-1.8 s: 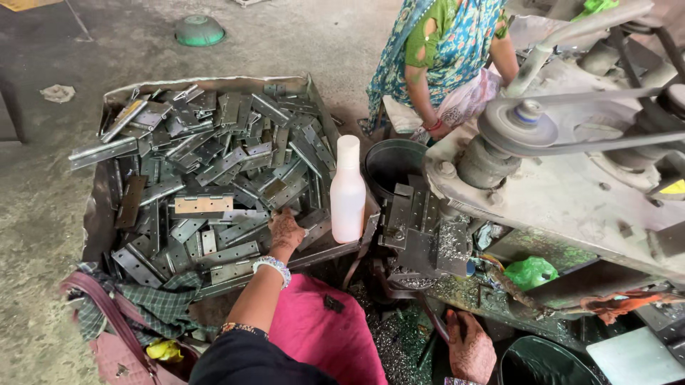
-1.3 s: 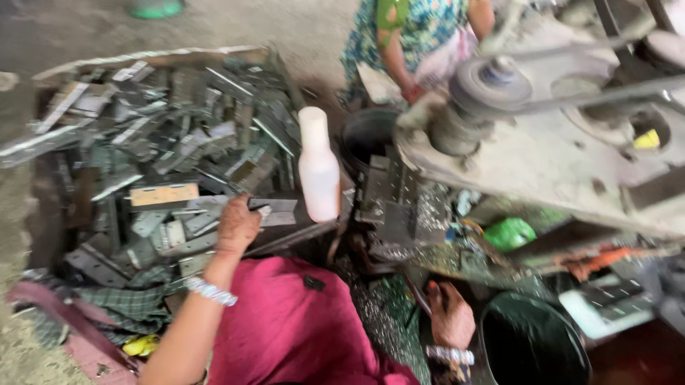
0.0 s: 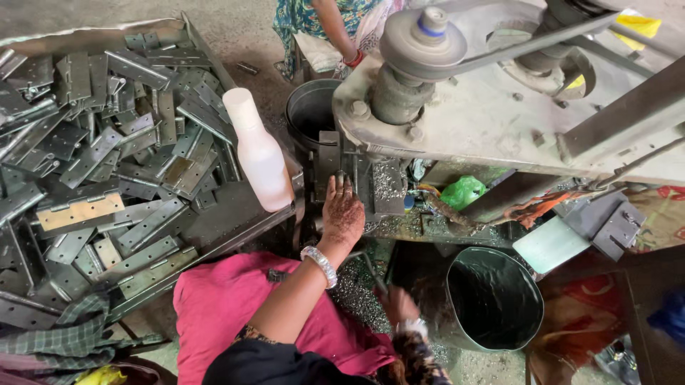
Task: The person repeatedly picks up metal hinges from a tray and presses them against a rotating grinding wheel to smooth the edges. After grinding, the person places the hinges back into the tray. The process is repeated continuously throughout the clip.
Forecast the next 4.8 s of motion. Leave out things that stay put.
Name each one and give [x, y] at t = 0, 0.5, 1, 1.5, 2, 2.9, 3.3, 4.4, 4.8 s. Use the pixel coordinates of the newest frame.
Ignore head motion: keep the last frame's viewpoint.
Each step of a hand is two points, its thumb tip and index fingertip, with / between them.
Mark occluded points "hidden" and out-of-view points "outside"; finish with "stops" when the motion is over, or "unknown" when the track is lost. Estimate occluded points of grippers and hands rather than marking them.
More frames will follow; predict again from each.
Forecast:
steel butt hinge: [349, 171] [353, 169] [355, 155] [354, 154] [356, 172] [351, 179] [355, 179] [351, 157] [351, 164]
bent metal machine lever: [378, 280] [376, 282] [381, 266] [381, 268] [380, 260] [377, 263] [375, 271] [378, 277] [375, 282]
left hand: [360, 201]/[349, 183] [362, 195]/[356, 181] [354, 180]/[352, 172] [354, 175]/[351, 166] [359, 208]/[347, 188] [366, 216]/[351, 191] [361, 212]/[351, 193] [353, 175]/[349, 165] [324, 225]/[314, 217]
right hand: [378, 283]/[389, 286] [376, 288]/[386, 297] [381, 286]/[392, 290] [378, 286]/[390, 294] [394, 261]/[402, 253] [374, 278]/[390, 272] [377, 279]/[386, 282] [378, 287]/[388, 291] [388, 278]/[396, 271]

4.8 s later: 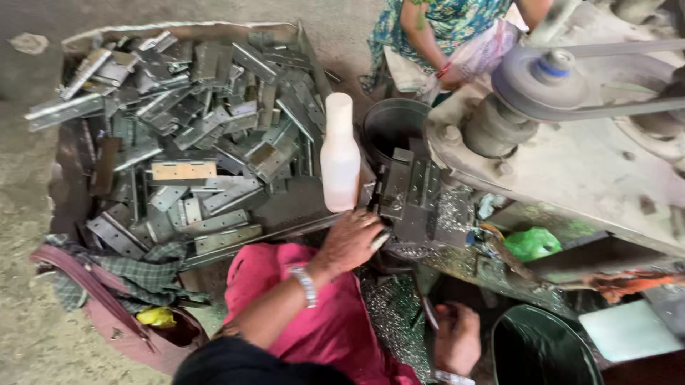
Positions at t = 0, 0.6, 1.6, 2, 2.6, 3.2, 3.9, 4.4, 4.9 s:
steel butt hinge: hidden hidden [294, 198] [363, 228] [417, 208] [425, 196] [422, 189] [423, 180] [427, 206]
bent metal machine lever: [426, 308] [438, 294] [438, 290] [445, 289] [437, 284] [428, 294] [428, 293] [430, 295] [433, 288]
left hand: [388, 238]/[379, 228] [277, 173]/[271, 162] [276, 200]/[279, 196] [345, 222]/[355, 213] [427, 245]/[421, 213] [421, 235]/[416, 221] [417, 225]/[417, 214] [418, 202]/[416, 197] [430, 247]/[418, 218]
right hand: [440, 307]/[450, 303] [461, 285]/[467, 282] [461, 278]/[466, 282] [466, 281]/[472, 285] [445, 290]/[455, 288] [422, 311]/[435, 320] [428, 313]/[439, 322] [426, 314]/[439, 325] [440, 299]/[455, 299]

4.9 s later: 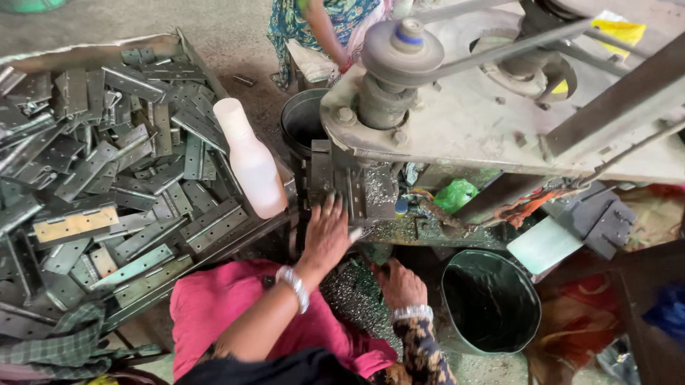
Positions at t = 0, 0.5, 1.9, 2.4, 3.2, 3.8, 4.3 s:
steel butt hinge: [348, 190] [350, 179] [343, 164] [347, 167] [344, 163] hidden hidden
steel butt hinge: [214, 226] [214, 226] [214, 226] [214, 226] [214, 217] [342, 194] [346, 187]
bent metal machine lever: [371, 264] [379, 269] [370, 276] [377, 287] [372, 269] [372, 269] [371, 279]
left hand: [358, 227]/[341, 203] [368, 206]/[362, 212] [352, 192]/[346, 175] [354, 182]/[350, 162] [218, 227]/[209, 207] [346, 222]/[342, 198] [354, 221]/[342, 206]
right hand: [379, 272]/[393, 268] [373, 276]/[388, 267] [374, 287]/[384, 289] [373, 292]/[386, 294] [370, 280]/[382, 279] [371, 281]/[385, 280] [368, 290]/[384, 294]

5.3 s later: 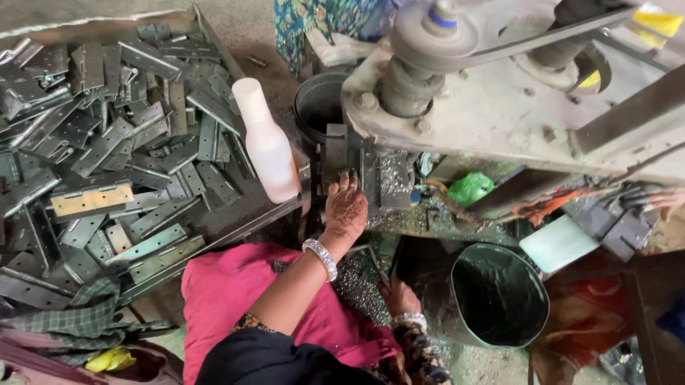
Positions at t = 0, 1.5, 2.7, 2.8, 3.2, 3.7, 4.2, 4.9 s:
bent metal machine lever: [380, 271] [386, 271] [378, 282] [379, 284] [382, 278] [380, 281] [383, 281] [382, 267]
left hand: [358, 214]/[356, 202] [381, 211]/[384, 201] [363, 206]/[354, 191] [362, 208]/[354, 194] [363, 194]/[357, 181] [363, 188]/[358, 184] [356, 214]/[346, 200] [233, 218]/[226, 208]
right hand: [373, 286]/[388, 290] [383, 282]/[400, 275] [378, 290]/[389, 301] [373, 293]/[385, 300] [377, 288]/[390, 292] [379, 292]/[392, 298] [387, 292]/[399, 287] [396, 259]/[405, 253]

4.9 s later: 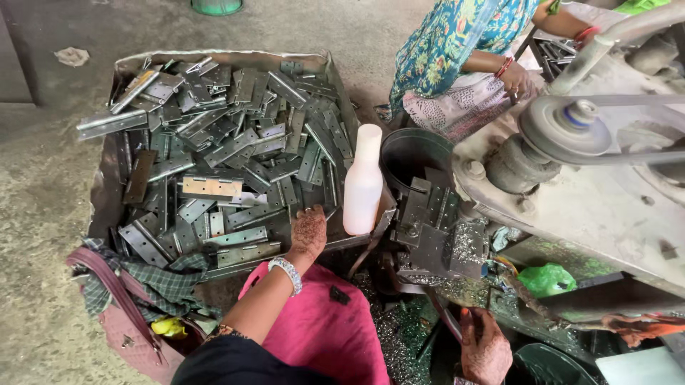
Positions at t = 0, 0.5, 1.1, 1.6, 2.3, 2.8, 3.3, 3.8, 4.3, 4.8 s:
steel butt hinge: [312, 199] [315, 204] [313, 212] [308, 216] [347, 239] [415, 291] [445, 250] [452, 228] [450, 226] [445, 223]
bent metal machine lever: [445, 314] [445, 310] [441, 309] [444, 312] [471, 344] [471, 344] [451, 320] [439, 330] [444, 325] [437, 321]
left hand: [318, 221]/[314, 210] [324, 213]/[317, 201] [327, 217]/[316, 198] [318, 214]/[314, 204] [351, 240]/[346, 225] [407, 279]/[409, 264] [439, 282]/[431, 258] [441, 268]/[435, 251] [440, 261]/[437, 245] [433, 261]/[431, 245]
right hand: [463, 311]/[472, 309] [461, 309]/[468, 309] [456, 307]/[464, 309] [459, 311]/[466, 310] [417, 298]/[428, 285] [432, 305]/[437, 285] [448, 337]/[459, 327] [428, 343]/[439, 355] [436, 339]/[449, 349] [433, 340]/[445, 349]

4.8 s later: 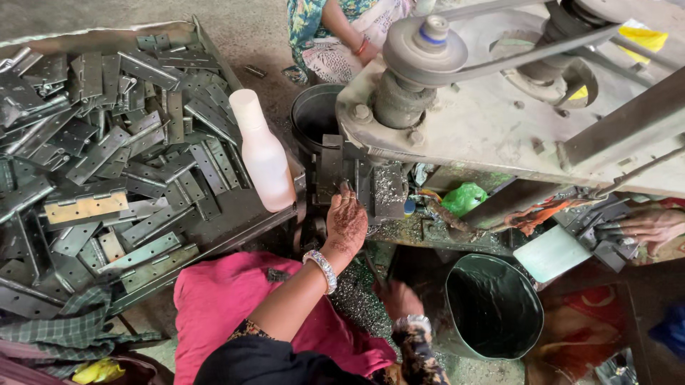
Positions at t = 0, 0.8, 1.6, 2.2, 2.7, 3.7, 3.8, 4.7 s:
steel butt hinge: [356, 180] [354, 167] [359, 183] [362, 189] [364, 178] [358, 166] [360, 154] [368, 157]
left hand: [357, 218]/[351, 204] [353, 192]/[352, 184] [371, 220]/[375, 209] [368, 220]/[359, 203] [366, 212]/[357, 202] [362, 187]/[359, 177] [363, 188]/[360, 175] [365, 186]/[361, 172]
right hand: [376, 290]/[389, 294] [380, 291]/[390, 298] [381, 272]/[393, 266] [382, 279]/[395, 280] [387, 288]/[400, 293] [376, 293]/[390, 299] [377, 292]/[392, 295] [383, 287]/[397, 291]

